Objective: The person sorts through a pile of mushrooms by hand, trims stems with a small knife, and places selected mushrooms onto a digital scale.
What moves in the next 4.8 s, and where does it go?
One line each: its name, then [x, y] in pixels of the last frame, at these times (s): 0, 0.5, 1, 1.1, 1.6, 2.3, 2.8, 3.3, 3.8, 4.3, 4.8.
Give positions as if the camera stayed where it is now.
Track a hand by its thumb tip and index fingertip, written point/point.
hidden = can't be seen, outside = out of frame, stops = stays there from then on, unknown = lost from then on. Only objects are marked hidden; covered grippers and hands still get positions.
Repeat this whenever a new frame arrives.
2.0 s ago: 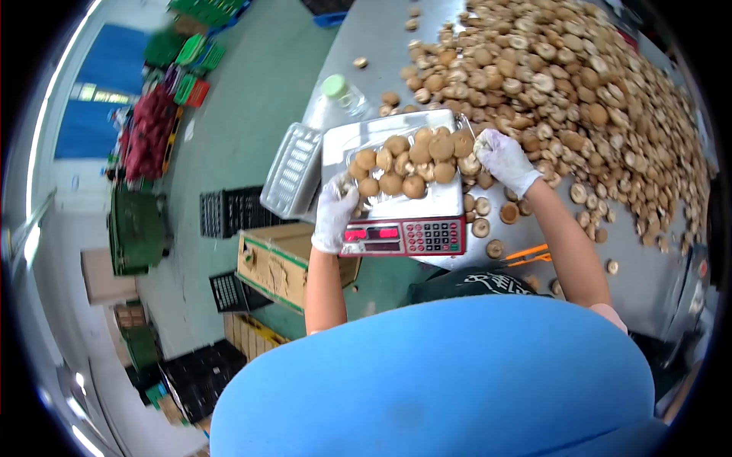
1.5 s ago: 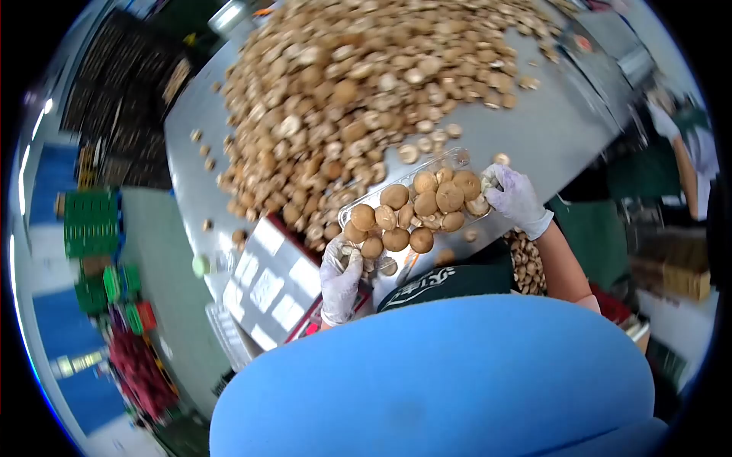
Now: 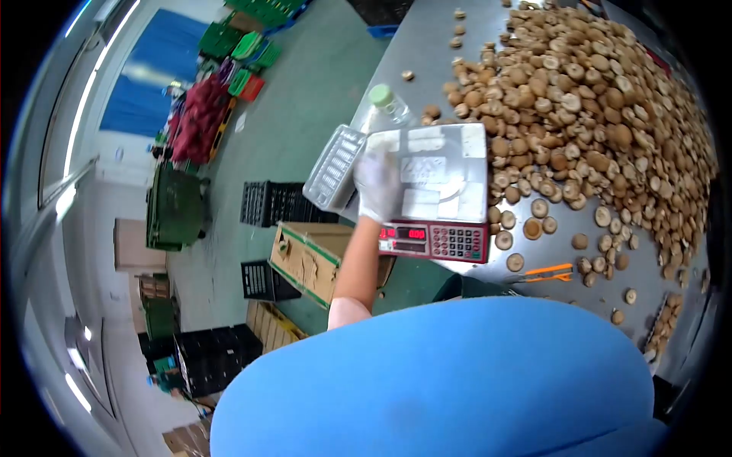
clear plastic tray: [335, 167] [339, 161] [319, 133] [363, 149] [424, 166] stops
handful of brown mushrooms: hidden hidden hidden hidden hidden [547, 303] [612, 288] [620, 290] [608, 279] [594, 282] [596, 301]
left hand: [393, 163]/[389, 148] [347, 169]/[344, 171] [326, 151]/[323, 154] [369, 161]/[365, 159] [480, 219]/[493, 203] [511, 233]/[525, 215] [526, 256]/[543, 242] [525, 259]/[541, 251] [596, 279]/[606, 257] [585, 275]/[590, 273] [541, 262]/[547, 258]
right hand: [653, 353]/[658, 354] [648, 307]/[656, 297] [615, 282]/[622, 269] [594, 270]/[598, 255] [546, 236]/[550, 223] [548, 303]/[550, 298] [622, 282]/[614, 276] [634, 286]/[627, 278] [617, 272]/[606, 268] [583, 287]/[601, 270] [593, 302]/[601, 289]

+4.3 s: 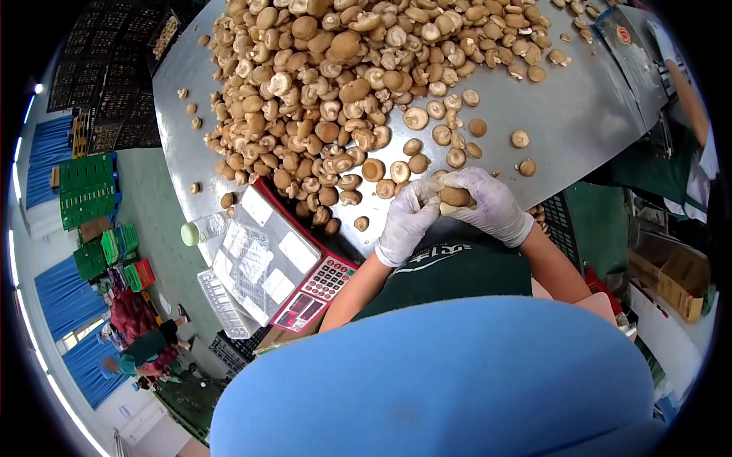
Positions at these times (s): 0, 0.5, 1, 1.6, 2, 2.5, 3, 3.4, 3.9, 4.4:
orange utility knife: [422, 219] [422, 219] [422, 219] [422, 219] [422, 219] [422, 219] [422, 219] [422, 219] [405, 205] [408, 225]
handful of brown mushrooms: [454, 197] [479, 202] [514, 164] hidden hidden hidden hidden hidden hidden hidden
small bunch of stemmed mushrooms: hidden hidden hidden [346, 221] [368, 220] [396, 193] [372, 214] [354, 229] [362, 254] [368, 249]
left hand: [438, 202]/[443, 191] [395, 227]/[397, 219] [438, 144]/[440, 122] [323, 207]/[346, 205] [370, 220]/[373, 209] [403, 199]/[392, 172] [387, 213]/[387, 195] [325, 219]/[343, 203] [348, 252]/[362, 237] [362, 254]/[370, 240]
right hand: [446, 213]/[447, 182] [475, 207]/[472, 187] [523, 159]/[502, 143] [467, 155]/[462, 152] [419, 161]/[415, 154] [420, 182]/[412, 175] [362, 246]/[345, 241] [423, 217]/[419, 211] [417, 233]/[415, 211] [411, 235]/[402, 223]

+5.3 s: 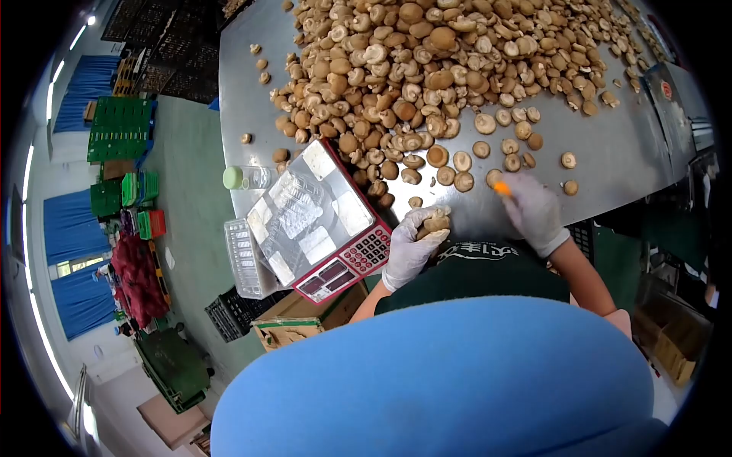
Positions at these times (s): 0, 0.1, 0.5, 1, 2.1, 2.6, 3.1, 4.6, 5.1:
orange utility knife: [501, 189] [478, 212] [482, 203] [471, 216] [454, 223] stops
small bunch of stemmed mushrooms: [433, 226] [433, 221] [435, 226] [444, 220] [285, 196] [292, 211] stops
few small brown mushrooms: hidden hidden hidden hidden hidden [434, 161] [467, 225] [457, 205] [373, 202]
left hand: [444, 233]/[441, 215] [445, 229]/[439, 211] [449, 230]/[437, 210] [449, 225]/[439, 208] [304, 192]/[287, 181] [448, 176]/[451, 166] [476, 199]/[485, 213] [466, 209]/[472, 191] [376, 208]/[369, 199]
right hand: [510, 194]/[505, 179] [488, 213]/[481, 199] [496, 213]/[492, 204] [483, 223]/[475, 206] [465, 191]/[461, 172] [547, 166]/[532, 152] [503, 204]/[503, 191] [497, 186]/[497, 180] [430, 208]/[417, 186]

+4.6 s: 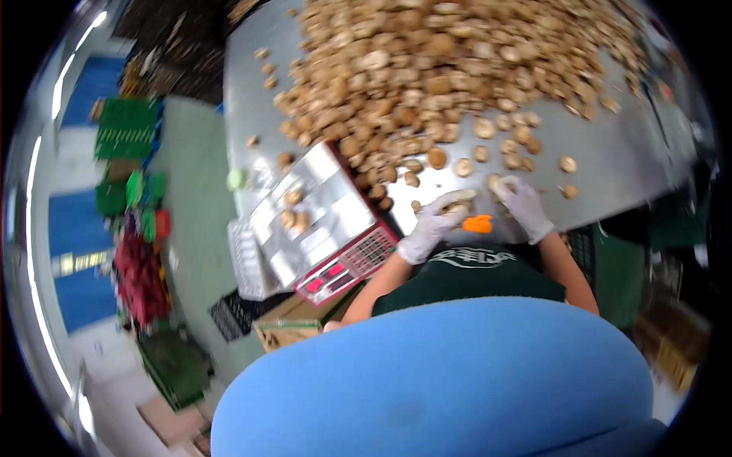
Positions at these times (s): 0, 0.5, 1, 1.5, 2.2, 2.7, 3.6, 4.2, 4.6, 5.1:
few small brown mushrooms: [455, 208] [372, 203] [272, 243] stops
scoop of loose mushroom caps: hidden hidden [510, 143] [510, 143] [510, 143] [508, 142] [491, 199] hidden hidden hidden
left hand: [464, 212]/[470, 194] [375, 209]/[367, 199] [346, 200]/[327, 183] [483, 158]/[491, 147] [475, 190]/[470, 156] [526, 165]/[507, 116] [477, 199]/[484, 183] [448, 237]/[450, 215] [446, 217]/[440, 199] [429, 178]/[417, 141]
right hand: [495, 189]/[496, 184] [428, 210]/[415, 189] [579, 152]/[581, 143] [566, 131]/[561, 123] [588, 121]/[558, 111] [524, 112]/[516, 106] [518, 212]/[517, 196] [520, 146]/[512, 127] [379, 120]/[371, 105] [434, 131]/[431, 117]

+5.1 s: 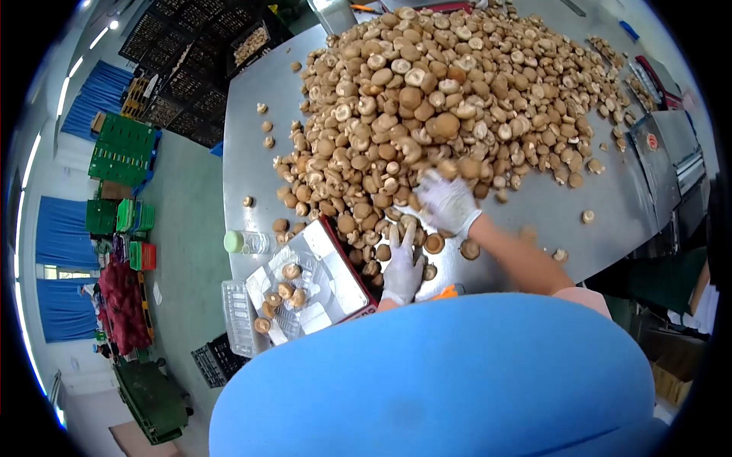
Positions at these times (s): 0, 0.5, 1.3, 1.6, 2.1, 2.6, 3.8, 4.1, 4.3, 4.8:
large handful of brown mushrooms: hidden hidden hidden hidden hidden [496, 205] [483, 264] [487, 264] [492, 273] [496, 275]
left hand: [421, 258]/[412, 223] [426, 258]/[423, 230] [454, 216]/[467, 196] [449, 248]/[460, 228] [438, 273]/[447, 257] [444, 211]/[456, 194] [431, 294]/[421, 261] [452, 271]/[451, 242] [464, 284]/[476, 258] [438, 235]/[433, 219]
right hand: [428, 213]/[426, 198] [501, 217]/[506, 180] [523, 194]/[531, 171] [498, 226]/[492, 201] [495, 191]/[489, 181] [509, 195]/[491, 187] [488, 247]/[475, 249] [492, 247]/[478, 250] [497, 247]/[483, 256] [503, 258]/[486, 258]

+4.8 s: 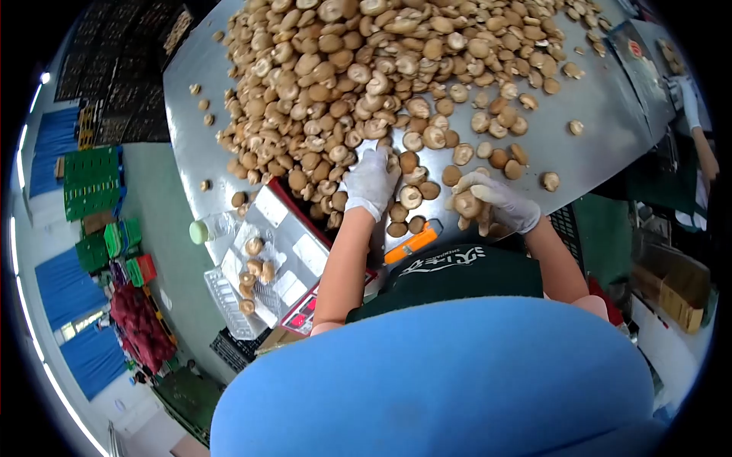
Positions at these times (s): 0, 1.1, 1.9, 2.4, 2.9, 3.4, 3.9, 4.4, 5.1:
large handful of brown mushrooms: [470, 207] hidden [446, 182] [282, 235] [225, 237] [569, 231] hidden hidden hidden
small handful of shiitake mushrooms: hidden [405, 200] [387, 229] [299, 267] [259, 277] [257, 250] stops
bunch of pale mushrooms: hidden hidden hidden hidden hidden hidden [378, 185] [408, 198] [440, 209]
few round brown mushrooms: hidden hidden hidden hidden hidden [508, 218] [496, 224] [491, 190] [463, 191]
left hand: [398, 169]/[389, 152] [416, 210]/[410, 189] [377, 246]/[384, 226] [292, 293]/[282, 271] [247, 291]/[225, 285] [297, 262]/[275, 249] [390, 192]/[381, 171] [412, 193]/[414, 185] [431, 186]/[455, 199]
right hand: [475, 187]/[456, 188] [516, 140]/[523, 130] [437, 144]/[413, 168] [262, 232]/[263, 233] [235, 245]/[224, 228] [570, 228]/[563, 218] [500, 242]/[496, 220] [512, 173]/[491, 173] [478, 179]/[480, 163]

